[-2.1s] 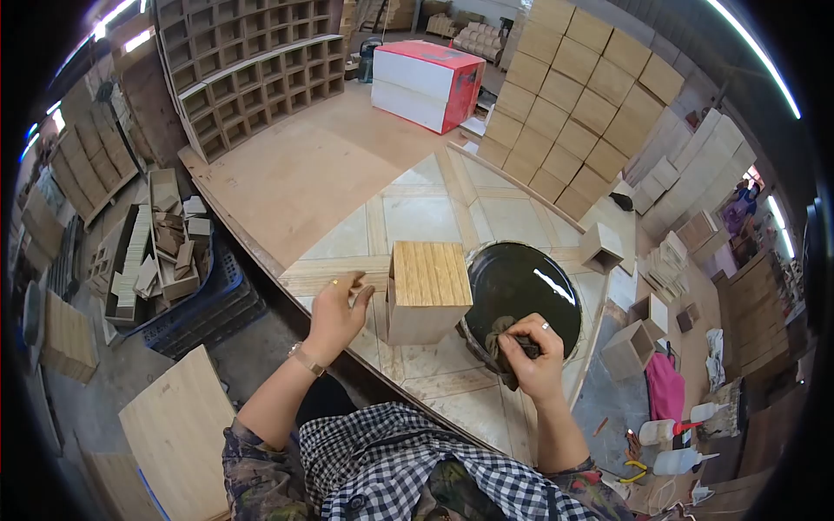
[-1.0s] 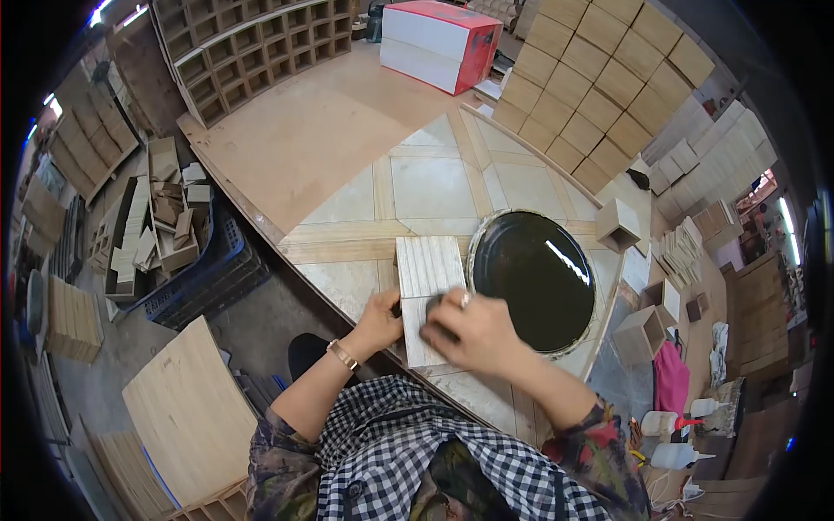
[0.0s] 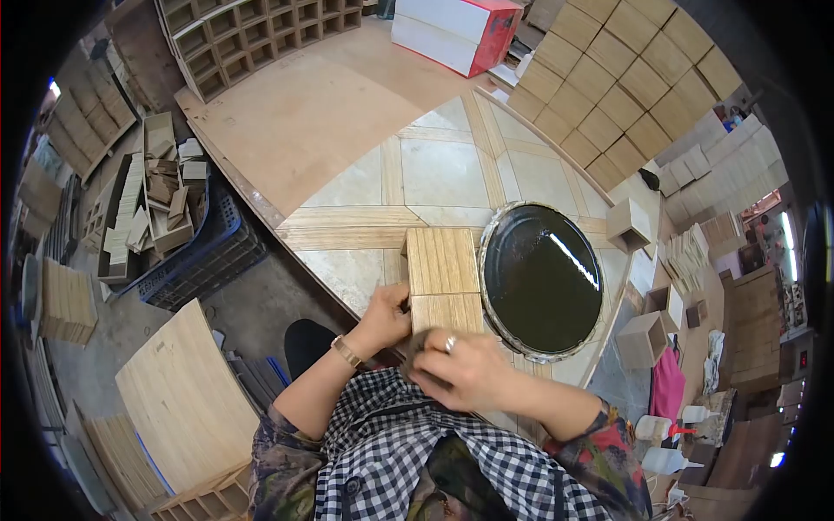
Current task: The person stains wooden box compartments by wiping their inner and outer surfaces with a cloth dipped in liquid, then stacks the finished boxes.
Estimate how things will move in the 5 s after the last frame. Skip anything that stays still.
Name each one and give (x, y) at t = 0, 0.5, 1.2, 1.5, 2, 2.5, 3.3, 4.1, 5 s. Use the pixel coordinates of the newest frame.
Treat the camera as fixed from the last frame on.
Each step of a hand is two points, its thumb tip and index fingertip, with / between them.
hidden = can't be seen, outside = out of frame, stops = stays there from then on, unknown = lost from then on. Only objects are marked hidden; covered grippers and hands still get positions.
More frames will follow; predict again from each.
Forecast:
dark staining cloth: (420, 354) (407, 301) (428, 343) (513, 329) (536, 315) (462, 270) (475, 213) (499, 222) (502, 287)
pair of small wooden boxes: (444, 293) (441, 293) (443, 288) (445, 291) (436, 274) (437, 279) (450, 273) (449, 273) (436, 264)
left hand: (428, 312)/(430, 294) (418, 309)/(426, 295) (424, 307)/(430, 292) (424, 304)/(430, 288) (406, 269)/(420, 265) (412, 274)/(426, 268) (425, 270)/(431, 267) (415, 275)/(424, 270) (419, 278)/(426, 255)
right hand: (416, 370)/(428, 360) (404, 304)/(413, 297) (415, 370)/(423, 362) (509, 325)/(520, 323) (539, 301)/(550, 297) (451, 268)/(463, 259) (467, 203)/(479, 202) (487, 195)/(493, 190) (495, 277)/(503, 270)

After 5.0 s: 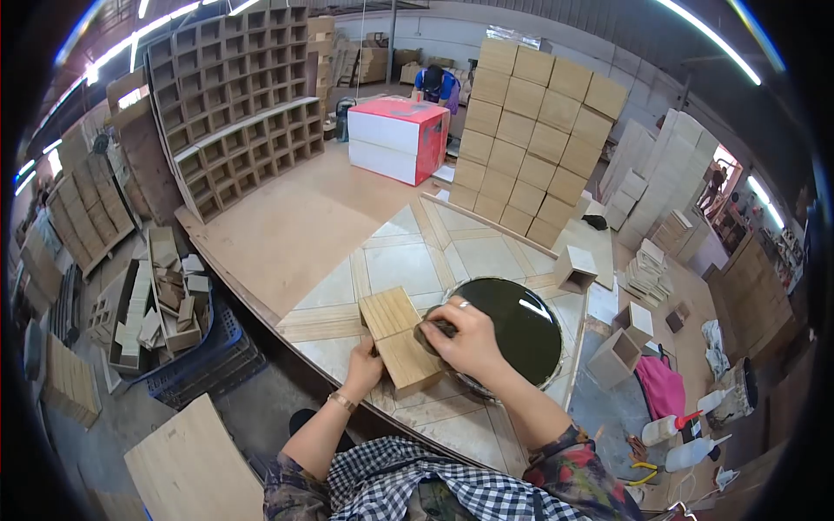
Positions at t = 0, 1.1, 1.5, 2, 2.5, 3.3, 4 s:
dark staining cloth: (434, 332) (450, 424) (447, 412) (479, 357) (401, 362) (365, 318) (366, 373)
pair of small wooden boxes: (401, 339) (411, 377) (393, 352) (400, 354) (396, 353) (408, 360) (402, 350)
left hand: (389, 350)/(391, 332) (403, 418)/(396, 381) (385, 355)/(390, 342) (392, 364)/(392, 347) stops
right hand: (426, 326)/(433, 321) (442, 438)/(453, 433) (440, 413)/(449, 406) (469, 359)/(476, 354) (396, 369)/(404, 364) (360, 315)/(366, 311) (367, 383)/(372, 376)

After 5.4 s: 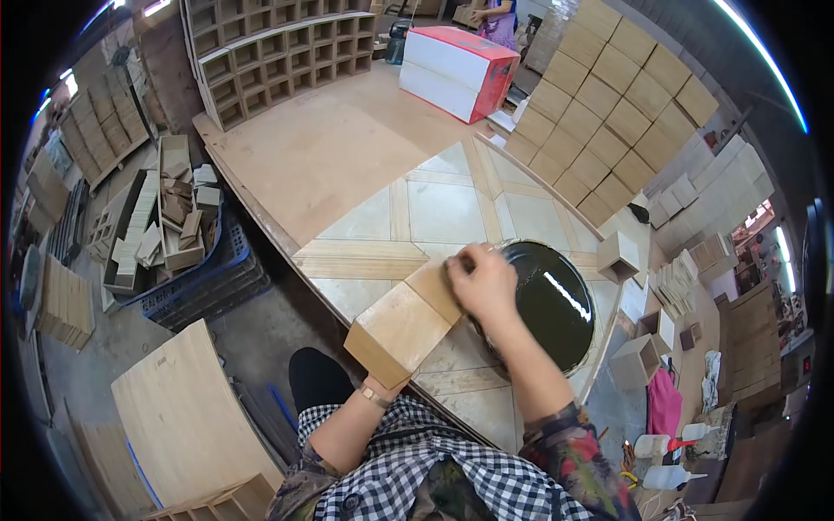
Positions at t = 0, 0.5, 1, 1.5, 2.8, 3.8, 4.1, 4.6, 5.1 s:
dark staining cloth: (460, 266) (435, 249) (455, 267) (452, 367) (467, 267) (512, 285) (428, 265) (488, 303) (492, 384)
pair of small wooden boxes: (408, 320) (408, 325) (410, 321) (415, 325) (442, 318) (462, 318) (455, 327) (456, 319) (455, 319)
left hand: (396, 316)/(413, 299) (393, 316)/(411, 299) (392, 316)/(410, 301) (404, 327)/(420, 309) (439, 320)/(440, 300) (464, 348)/(449, 297) (455, 390)/(416, 309) (463, 386)/(420, 310) (460, 383)/(422, 313)
right hand: (453, 260)/(462, 260) (429, 244)/(438, 243) (456, 250)/(463, 250) (452, 355)/(459, 350) (471, 254)/(476, 254) (509, 269)/(509, 269) (421, 276)/(428, 265) (477, 301)/(483, 298) (487, 391)/(492, 385)

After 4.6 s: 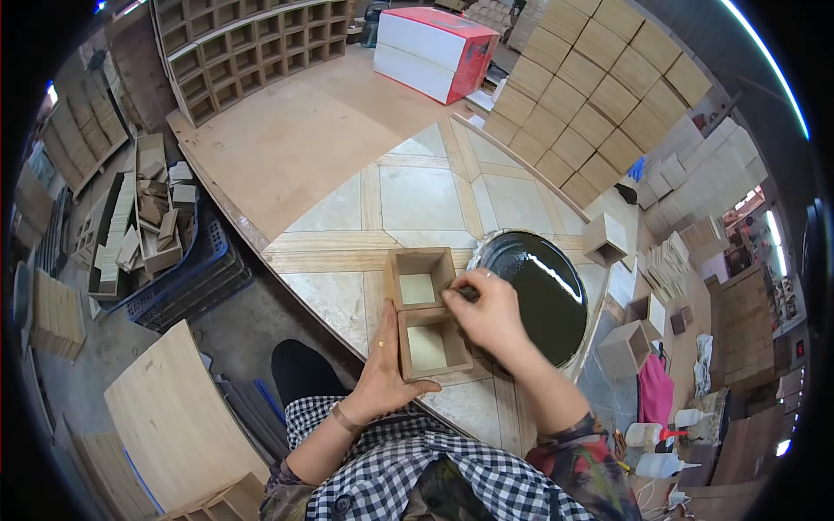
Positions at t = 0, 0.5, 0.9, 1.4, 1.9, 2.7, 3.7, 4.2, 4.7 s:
dark staining cloth: (461, 296) (467, 383) (426, 244) (518, 237) (298, 262) (261, 308) (370, 341) (455, 359) (581, 426)
pair of small wooden boxes: (429, 313) (428, 313) (431, 312) (418, 306) (134, 419) hidden hidden hidden hidden
left hand: (438, 383)/(389, 304) (436, 379)/(392, 308) (449, 335)/(455, 311) (443, 316)/(437, 311) (130, 418)/(123, 413) unknown
right hand: (449, 293)/(456, 290) (462, 390)/(468, 383) (419, 250)/(426, 243) (496, 238)/(504, 245) (277, 242)/(275, 233) (248, 305)/(252, 303) (249, 318)/(253, 318) (455, 336)/(442, 327) (596, 420)/(594, 413)

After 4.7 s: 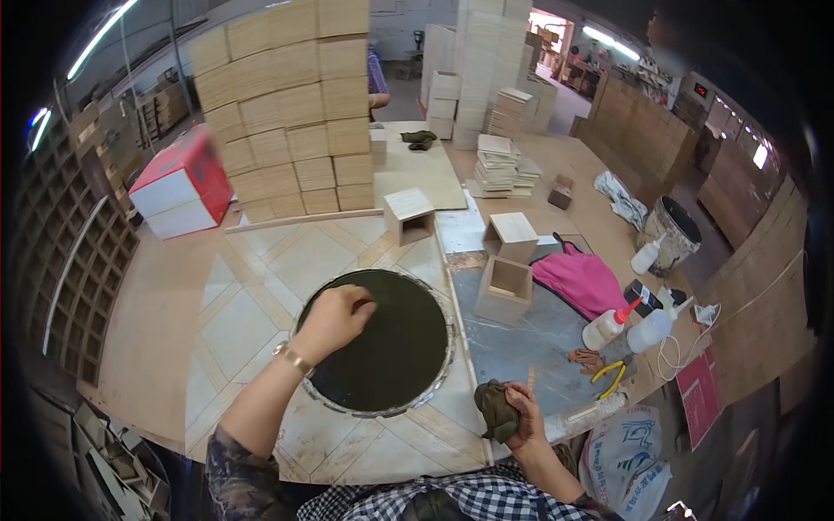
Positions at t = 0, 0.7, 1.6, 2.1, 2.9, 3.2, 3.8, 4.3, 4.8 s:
dark staining cloth: (496, 409) (532, 390) (492, 324) (409, 379) (267, 451) (233, 395) (218, 385) (217, 384) (243, 400)
small wooden box: (409, 216) (410, 212) (256, 338) (198, 402) (246, 400) (248, 401) stops
small wooden box: (504, 289) (504, 289) (461, 299) (248, 398) (305, 425) (310, 422) (312, 424) (317, 425) (319, 427)
left hand: (371, 306)/(368, 300) (441, 218)/(411, 216) (248, 337)/(253, 338) (220, 417)/(223, 413) (272, 427)/(262, 414) (273, 422)/(269, 415) (276, 421)/(270, 412) (281, 421)/(273, 413) (283, 424)/(276, 412)
right hand: (507, 393)/(502, 386) (543, 381)/(535, 367) (481, 329)/(484, 306) (271, 422)/(254, 410) (282, 462)/(279, 453) (228, 396)/(232, 387) (217, 390)/(221, 383) (215, 387)/(216, 378) (248, 407)/(246, 403)

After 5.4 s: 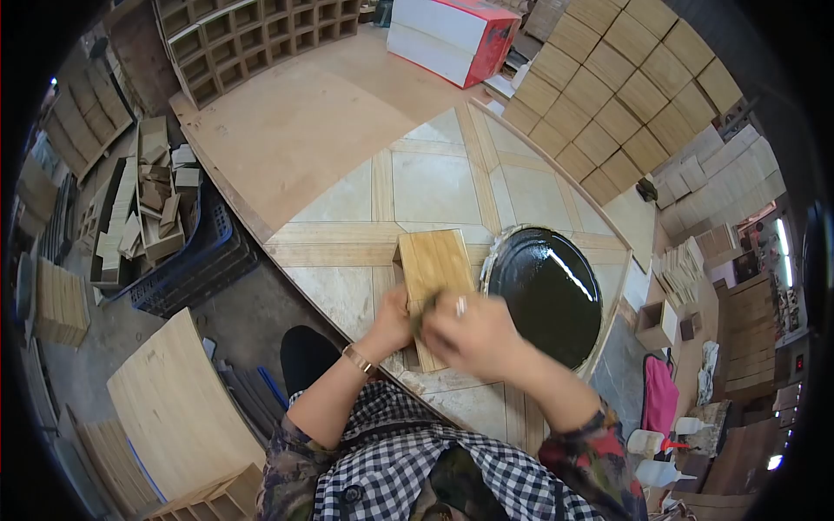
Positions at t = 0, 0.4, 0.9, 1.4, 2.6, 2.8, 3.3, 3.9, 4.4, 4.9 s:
dark staining cloth: (427, 318) (461, 351) (417, 347) (425, 274) (561, 348) (564, 319) (468, 301) (539, 335) (544, 264) (426, 182)
small wooden box: (433, 263) (435, 266) (434, 265) (431, 260) (439, 315) (441, 325) (428, 323) (444, 318) stops
small wooden box: (443, 332) (445, 330) (442, 326) (445, 332) (423, 265) (448, 270) (447, 264) (455, 265) stops
left hand: (438, 307)/(436, 290) (437, 309)/(439, 289) (434, 309)/(437, 290) (433, 308)/(433, 292) (403, 245)/(430, 242) (430, 260)/(450, 264) (424, 259)/(442, 264) (426, 263)/(440, 268) (381, 310)/(405, 291) (398, 315)/(415, 299)
right hand: (430, 334)/(437, 327) (450, 355)/(460, 346) (414, 353)/(424, 351) (421, 276)/(429, 273) (550, 349)/(562, 347) (546, 319)/(562, 316) (458, 313)/(470, 306) (527, 338)/(538, 336) (526, 264)/(538, 247) (421, 182)/(427, 176)

